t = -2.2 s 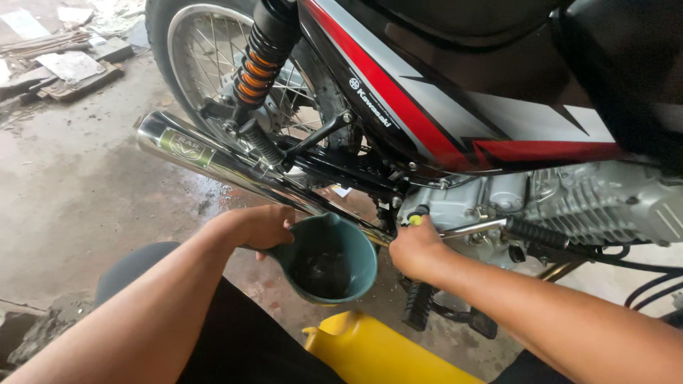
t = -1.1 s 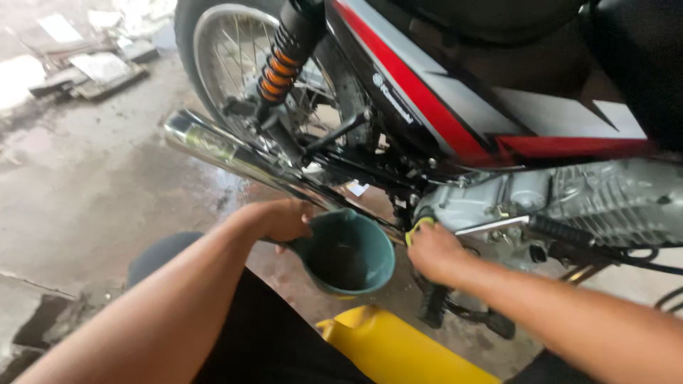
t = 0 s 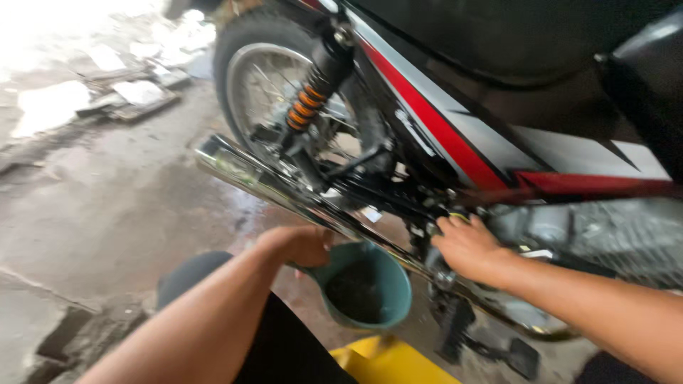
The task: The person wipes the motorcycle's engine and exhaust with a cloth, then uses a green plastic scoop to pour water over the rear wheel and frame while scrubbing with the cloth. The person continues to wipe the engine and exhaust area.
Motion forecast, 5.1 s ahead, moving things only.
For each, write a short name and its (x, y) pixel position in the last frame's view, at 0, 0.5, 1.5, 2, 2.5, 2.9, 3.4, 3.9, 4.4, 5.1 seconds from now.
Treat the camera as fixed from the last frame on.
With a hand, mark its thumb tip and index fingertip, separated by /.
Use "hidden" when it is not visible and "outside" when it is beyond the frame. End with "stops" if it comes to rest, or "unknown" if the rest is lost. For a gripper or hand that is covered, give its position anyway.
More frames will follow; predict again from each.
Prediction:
green plastic scoop: (363, 284) (362, 283) (360, 282) (363, 282) (363, 282) (363, 283) (370, 284) (371, 281) stops
left hand: (322, 260)/(322, 255) (323, 261)/(322, 249) (327, 258)/(326, 250) (332, 255)/(331, 249) (330, 257)/(330, 250) (334, 255)/(332, 247) (342, 261)/(341, 248) (343, 257)/(343, 246) (346, 253)/(348, 240) (344, 251)/(345, 241)
right hand: (448, 249)/(443, 243) (450, 252)/(451, 236) (438, 256)/(438, 243) (437, 254)/(437, 244) (435, 257)/(438, 246) (433, 254)/(433, 244) (431, 253)/(429, 241) (433, 252)/(431, 243) stops

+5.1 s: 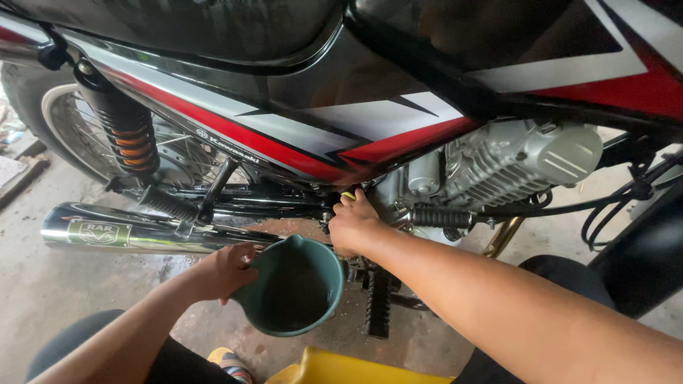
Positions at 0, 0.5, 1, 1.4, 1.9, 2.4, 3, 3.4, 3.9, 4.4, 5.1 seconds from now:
green plastic scoop: (293, 286) (293, 277) (295, 277) (295, 276) (295, 276) (292, 275) stops
gray and yellow-green cleaning cloth: (347, 199) (349, 195) (350, 196) (350, 196) (351, 196) (348, 197) (347, 196) (346, 196) (346, 199) (347, 198) (372, 214)
right hand: (345, 239)/(344, 229) (348, 240)/(349, 226) (348, 241)/(349, 229) (353, 239)/(350, 229) (351, 238)/(349, 228) (357, 242)/(349, 233) (355, 240)/(349, 233) (353, 240)/(347, 233) (356, 239)/(350, 233) (353, 235)/(353, 233) (386, 234)/(378, 235)

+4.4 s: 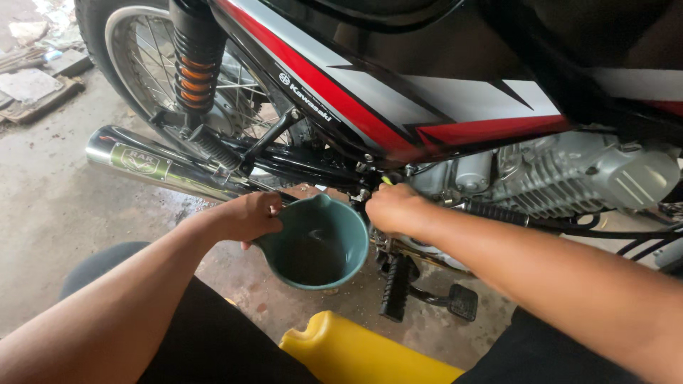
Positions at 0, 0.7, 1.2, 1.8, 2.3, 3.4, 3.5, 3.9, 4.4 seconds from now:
gray and yellow-green cleaning cloth: (386, 183) (416, 201) (421, 217) (419, 241) (435, 197) (401, 233) (399, 233) (412, 235) hidden
right hand: (385, 220)/(384, 219) (427, 223)/(417, 224) (433, 235)/(433, 224) (423, 225)/(427, 226) (405, 230)/(407, 230) (422, 229)/(398, 224) (422, 230)/(398, 226) (418, 233)/(410, 226) (430, 226)/(419, 225)

